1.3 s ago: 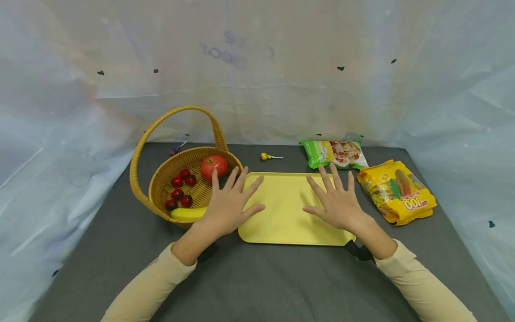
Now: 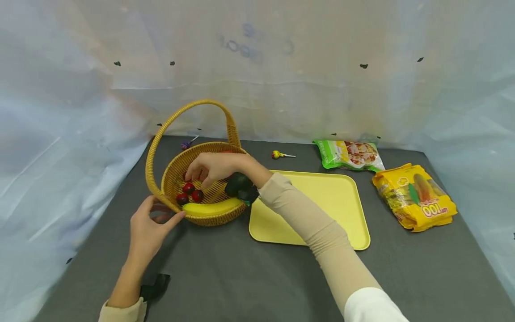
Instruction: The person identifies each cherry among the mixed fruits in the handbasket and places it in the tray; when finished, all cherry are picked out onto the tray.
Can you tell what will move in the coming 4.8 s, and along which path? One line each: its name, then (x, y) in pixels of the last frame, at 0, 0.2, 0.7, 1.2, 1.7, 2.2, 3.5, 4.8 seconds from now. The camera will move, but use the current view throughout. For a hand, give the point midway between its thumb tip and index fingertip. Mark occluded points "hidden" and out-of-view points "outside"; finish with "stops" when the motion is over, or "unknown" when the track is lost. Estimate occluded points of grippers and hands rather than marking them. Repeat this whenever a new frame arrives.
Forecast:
red cherry: (197, 196) (197, 196) (197, 196) (217, 169) (276, 177) stops
right hand: (189, 185) (184, 189) (190, 202) (209, 171) (270, 177) (270, 182) (182, 180) (180, 201)

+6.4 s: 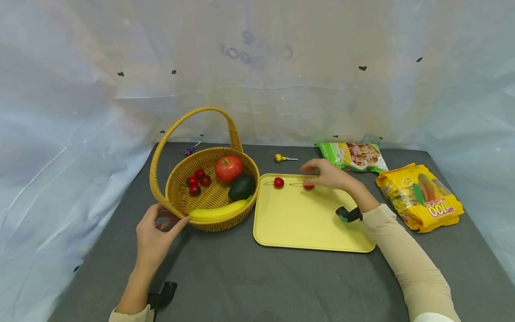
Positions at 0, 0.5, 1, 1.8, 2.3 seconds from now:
red cherry: (194, 191) (194, 191) (194, 191) (198, 202) (234, 169)
right hand: (298, 176) (209, 166) (186, 186) (190, 207) (228, 173)

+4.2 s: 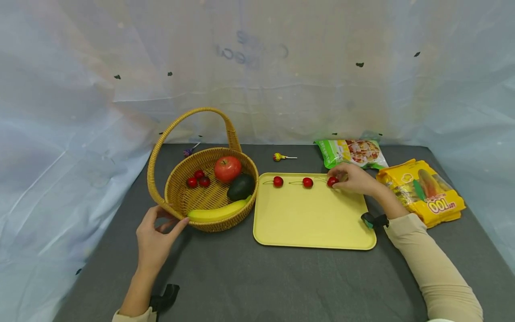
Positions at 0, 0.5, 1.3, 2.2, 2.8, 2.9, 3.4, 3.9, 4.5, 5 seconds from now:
red cherry: (192, 182) (192, 182) (192, 182) (193, 190) (263, 168) (272, 175) (280, 199) (280, 212) stops
right hand: (328, 181) (293, 166) (179, 181) (188, 191) (256, 170) (264, 176) (272, 201) (273, 216) (271, 197) (207, 191)

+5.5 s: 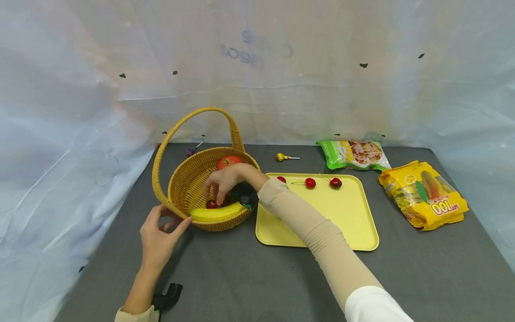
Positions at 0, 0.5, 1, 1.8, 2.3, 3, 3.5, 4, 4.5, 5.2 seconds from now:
red cherry: (222, 198) (219, 202) (263, 178) (314, 209) stops
red cherry: (212, 205) (212, 205) (212, 205) (212, 205) (212, 205) (212, 205) (212, 205) (212, 205) (215, 204) (235, 171)
right hand: (207, 201) (213, 205) (257, 181) (308, 214) (307, 213) (208, 181) (192, 201) (198, 203) (207, 207) (229, 174)

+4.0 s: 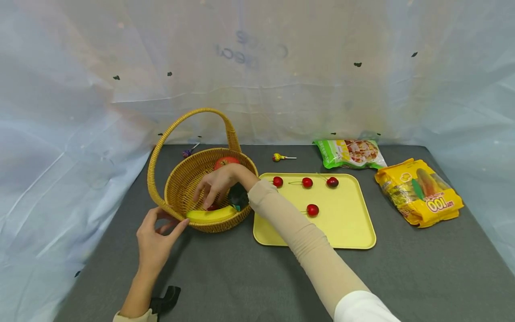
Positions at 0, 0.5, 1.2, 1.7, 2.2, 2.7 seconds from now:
red cherry: (212, 207) (211, 205) (231, 171) (329, 187) (341, 207) (340, 206)
right hand: (194, 205) (204, 208) (226, 175) (322, 188) (334, 210) (334, 209)

